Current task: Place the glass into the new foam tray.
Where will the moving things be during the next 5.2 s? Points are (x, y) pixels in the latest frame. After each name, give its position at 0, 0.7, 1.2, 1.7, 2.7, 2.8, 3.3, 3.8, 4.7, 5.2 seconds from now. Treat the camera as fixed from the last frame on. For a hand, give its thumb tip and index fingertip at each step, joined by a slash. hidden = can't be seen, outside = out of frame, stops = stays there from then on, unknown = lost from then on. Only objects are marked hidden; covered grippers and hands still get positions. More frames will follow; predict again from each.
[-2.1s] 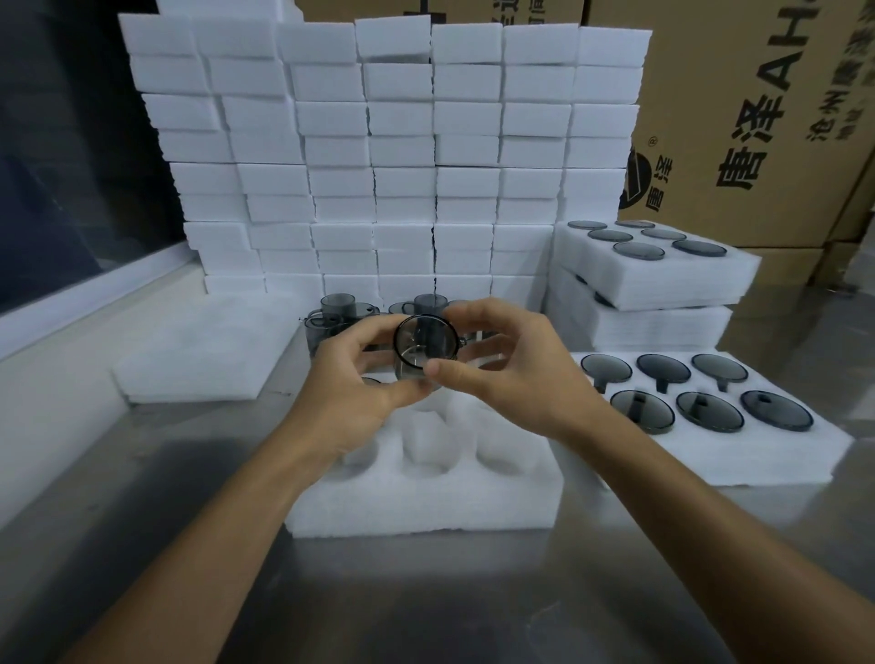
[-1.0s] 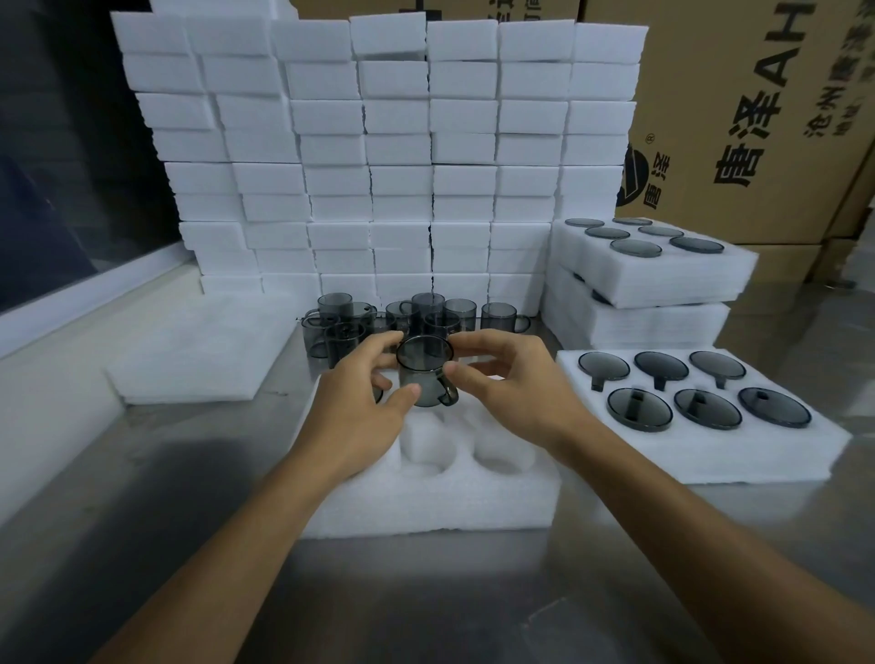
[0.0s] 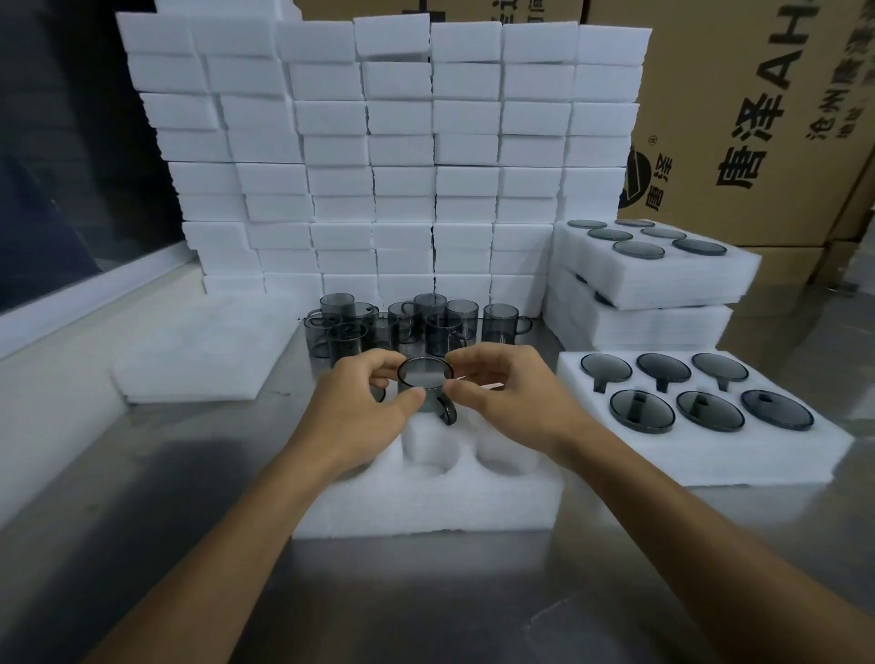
smoky glass mug: (500, 323) (500, 323) (500, 323) (497, 326) (492, 330) (493, 331) (471, 290) (407, 316) (406, 338) (415, 332)
white six-hole foam tray: (428, 463) (428, 463) (422, 445) (415, 433) stops
left hand: (422, 389)/(419, 370) (425, 401)/(413, 387) (417, 391)/(409, 361) (402, 395)/(368, 411) (400, 402)/(370, 413) (399, 403)/(370, 414) (399, 400)/(369, 414) (423, 383)/(392, 321) (421, 356)/(394, 328) (392, 303)/(420, 331)
right hand: (444, 382)/(444, 360) (439, 397)/(437, 377) (433, 386)/(434, 369) (465, 333)/(462, 331) (508, 332)/(502, 330) (510, 331)/(503, 333) (475, 301)/(479, 304) (411, 342)/(425, 310) (420, 381)/(418, 283) (422, 342)/(430, 312)

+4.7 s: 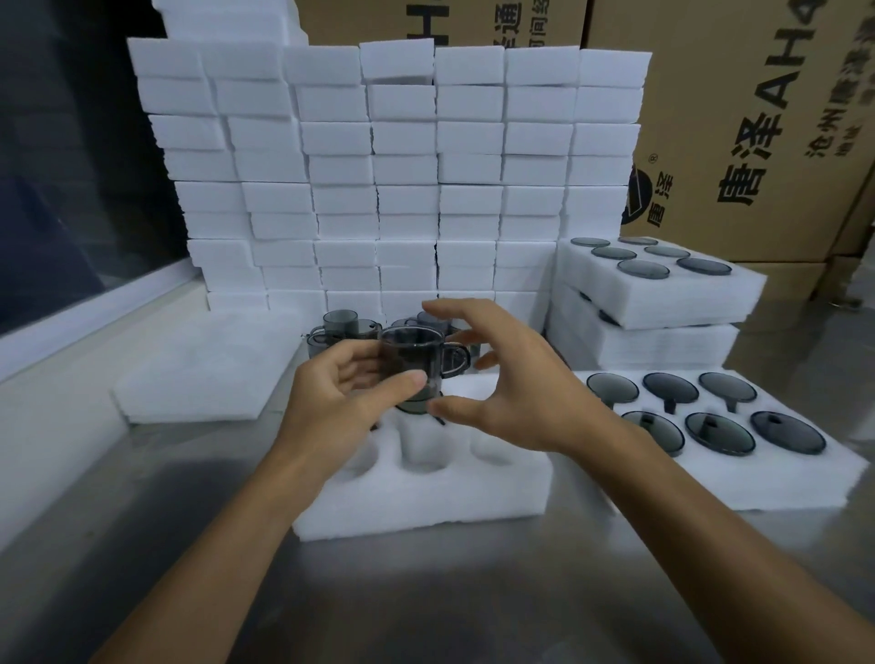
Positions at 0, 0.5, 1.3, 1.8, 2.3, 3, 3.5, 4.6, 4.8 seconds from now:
smoky glass mug: (413, 364) (423, 359) (433, 364) (434, 349) (437, 358) (486, 343) (493, 369) (483, 390) (481, 392)
left hand: (427, 380)/(399, 350) (399, 327)/(426, 355) (451, 379)/(418, 341) (409, 345)/(439, 359) (448, 370)/(395, 342) (493, 371)/(476, 369) (477, 381)/(473, 342) (483, 397)/(464, 375) (484, 397)/(465, 380)
right hand: (426, 405)/(424, 306) (428, 365)/(436, 334) (411, 406)/(407, 325) (444, 389)/(441, 318) (440, 346)/(453, 311) (482, 321)/(502, 306) (493, 370)/(503, 324) (487, 395)/(492, 384) (484, 400)/(486, 390)

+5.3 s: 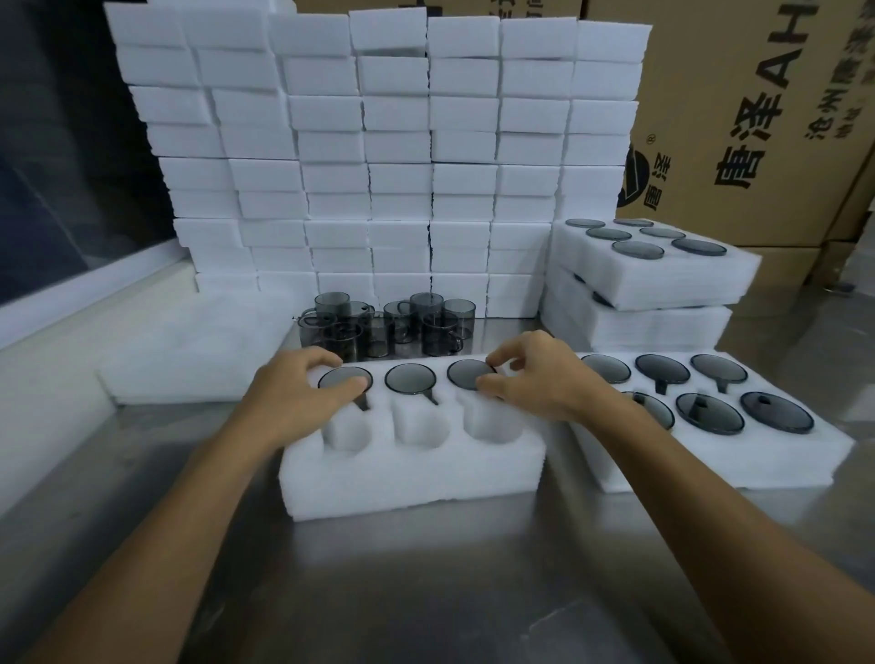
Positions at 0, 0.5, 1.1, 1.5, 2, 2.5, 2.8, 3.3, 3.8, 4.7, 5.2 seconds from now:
smoky glass mug: (439, 337) (438, 338) (430, 334) (414, 301) (420, 277) (407, 322) (408, 321) (419, 311) (423, 322) (405, 345) (366, 390)
left hand: (366, 376)/(346, 362) (368, 372)/(345, 363) (369, 372)/(344, 363) (374, 367)/(355, 328) (423, 322)/(413, 235) (404, 280)/(423, 320) (412, 294)/(421, 324) (408, 301)/(418, 317) (431, 317)/(430, 312) (358, 340)/(360, 333) (328, 383)/(330, 366)
right hand: (476, 377)/(482, 365) (429, 331)/(461, 327) (419, 330)/(452, 326) (414, 337)/(422, 276) (419, 319)/(429, 232) (429, 319)/(431, 269) (427, 332)/(441, 255) (430, 348)/(433, 285) (422, 364)/(432, 280) (407, 369)/(417, 317) (348, 414)/(383, 353)

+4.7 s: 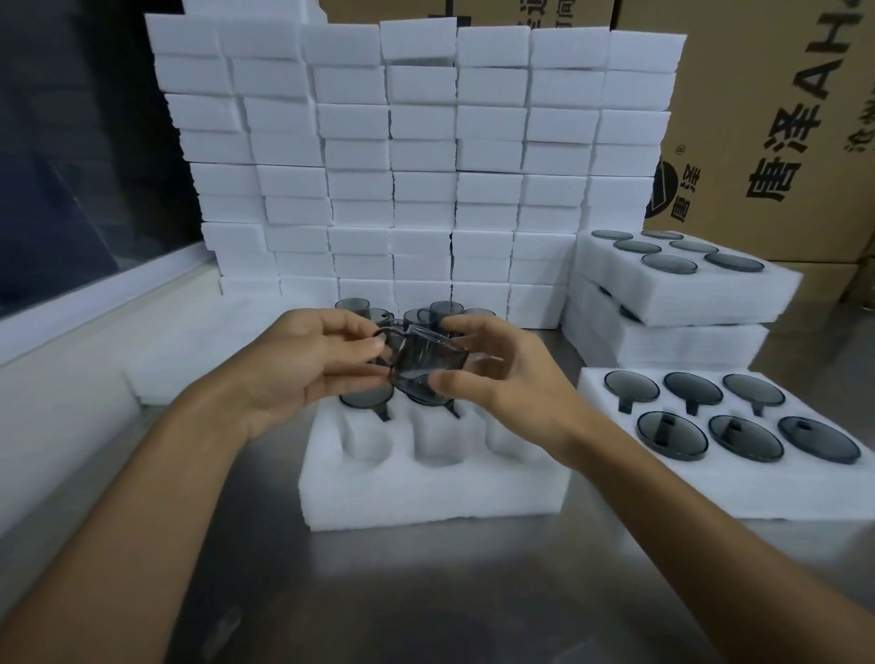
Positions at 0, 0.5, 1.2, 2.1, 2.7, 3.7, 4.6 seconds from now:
smoky glass mug: (428, 356) (387, 401) (352, 424) (355, 431) (357, 441) (362, 439) (365, 444)
left hand: (382, 350)/(383, 343) (349, 392)/(352, 375) (315, 404)/(334, 389) (319, 458)/(361, 396) (330, 463)/(367, 416) (339, 456)/(373, 415) (333, 364)/(331, 354)
right hand: (430, 381)/(440, 328) (370, 426)/(405, 363) (329, 459)/(363, 386) (353, 447)/(358, 408) (344, 464)/(364, 432) (353, 456)/(371, 417) (364, 354)/(367, 358)

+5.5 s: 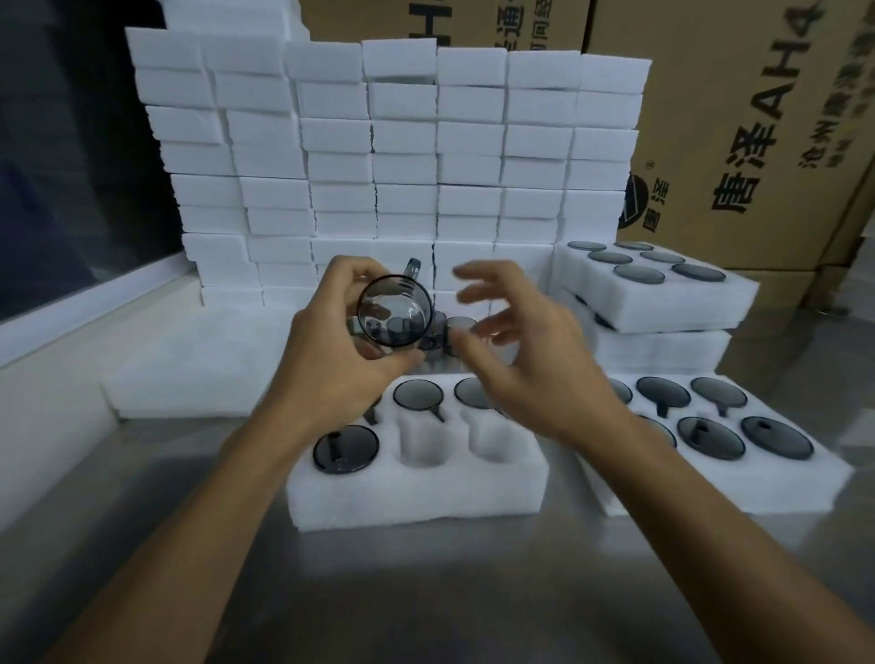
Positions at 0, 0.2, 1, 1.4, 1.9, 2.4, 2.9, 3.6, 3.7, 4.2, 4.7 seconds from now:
smoky glass mug: (395, 311) (417, 328) (443, 344) (447, 351) (433, 343) (456, 339) (453, 346) (436, 378) (437, 383) (424, 421) (424, 431)
left hand: (424, 354)/(391, 277) (427, 375)/(431, 295) (432, 310)/(454, 346) (436, 371)/(436, 335) (429, 378)/(442, 311) (459, 389)/(444, 284) (441, 381)/(451, 305) (421, 424)/(431, 346) (418, 427)/(435, 347) (412, 440)/(417, 388) (403, 451)/(417, 402)
right hand: (454, 328)/(452, 272) (479, 328)/(469, 260) (467, 343)/(467, 321) (468, 339)/(462, 326) (447, 336)/(464, 316) (468, 334)/(464, 342) (443, 347)/(455, 316) (435, 385)/(439, 356) (438, 392)/(442, 371) (413, 445)/(436, 397) (434, 428)/(432, 402)

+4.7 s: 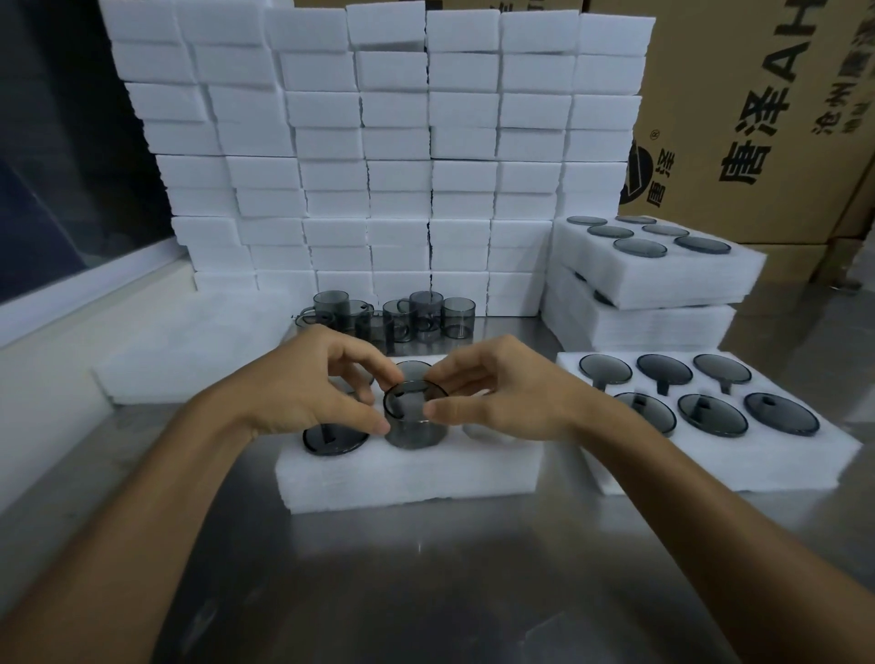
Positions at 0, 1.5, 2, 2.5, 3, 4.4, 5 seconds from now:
smoky glass mug: (416, 412) (398, 409) stops
smoky glass mug: (398, 320) (398, 320) (398, 320) (386, 324) (380, 300) (408, 284) (416, 307)
white six-hole foam tray: (410, 434) (397, 417) stops
left hand: (393, 432)/(407, 382) (382, 374)/(363, 349) (396, 377)/(367, 356) (395, 377)/(366, 356) (395, 377)/(366, 356) (447, 326)/(398, 252) (404, 266)/(425, 311)
right hand: (425, 409)/(424, 383) (404, 413)/(409, 387) (397, 326)/(405, 311) (377, 338)/(379, 334) (391, 305)/(394, 309) (430, 322)/(438, 252) (431, 338)/(447, 281)

